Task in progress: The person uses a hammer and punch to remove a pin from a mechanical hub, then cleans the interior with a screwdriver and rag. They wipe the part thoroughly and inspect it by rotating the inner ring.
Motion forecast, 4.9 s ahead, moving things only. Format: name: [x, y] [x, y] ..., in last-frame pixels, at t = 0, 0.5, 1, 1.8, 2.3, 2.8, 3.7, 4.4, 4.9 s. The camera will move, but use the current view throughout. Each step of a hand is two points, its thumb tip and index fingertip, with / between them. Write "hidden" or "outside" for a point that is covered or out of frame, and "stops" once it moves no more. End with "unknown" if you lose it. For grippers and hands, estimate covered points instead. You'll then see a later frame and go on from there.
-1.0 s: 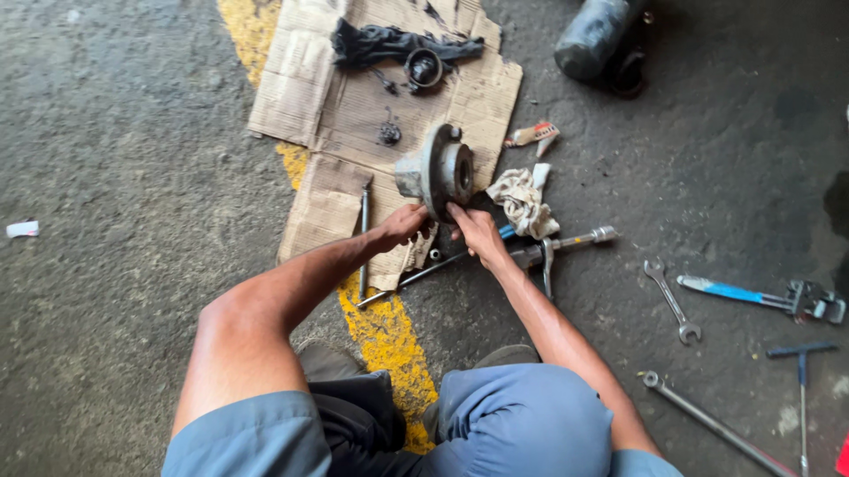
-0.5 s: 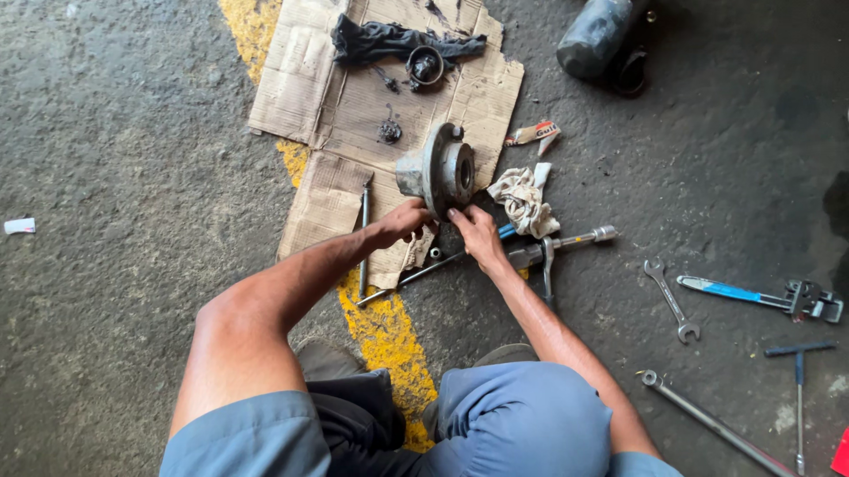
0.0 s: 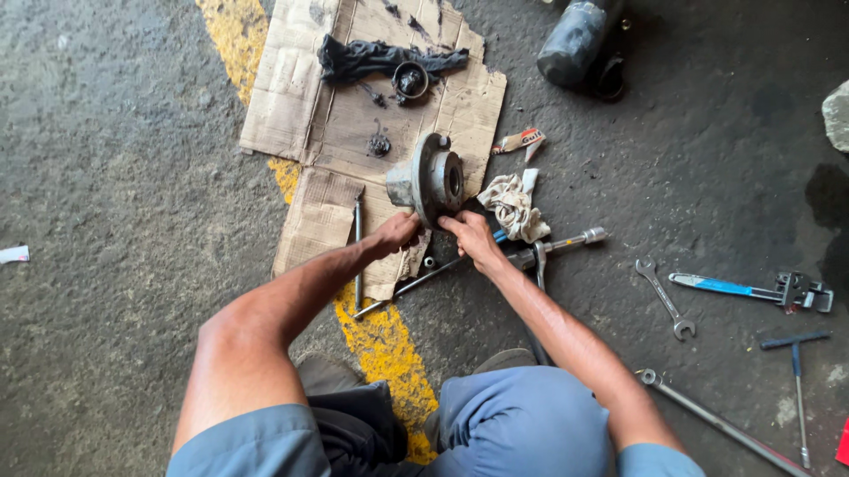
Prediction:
gray metal flanged hub: [427, 180] [419, 161] [411, 138] [432, 142] [435, 146] [434, 145] [431, 137] stops
left hand: [419, 214]/[423, 235] [412, 197]/[422, 209] [419, 156]/[433, 170] [435, 163]/[449, 171] [435, 161]/[451, 168] [432, 160]/[452, 175] [432, 157]/[453, 174] [433, 162]/[448, 167] [419, 166]/[437, 179]
right hand: [441, 220]/[446, 229] [431, 195]/[440, 209] [431, 134]/[445, 145] [450, 140]/[466, 145] [453, 144]/[466, 146] [456, 142]/[465, 145] [453, 140]/[464, 141] [452, 141]/[461, 143] [473, 136]/[479, 141]

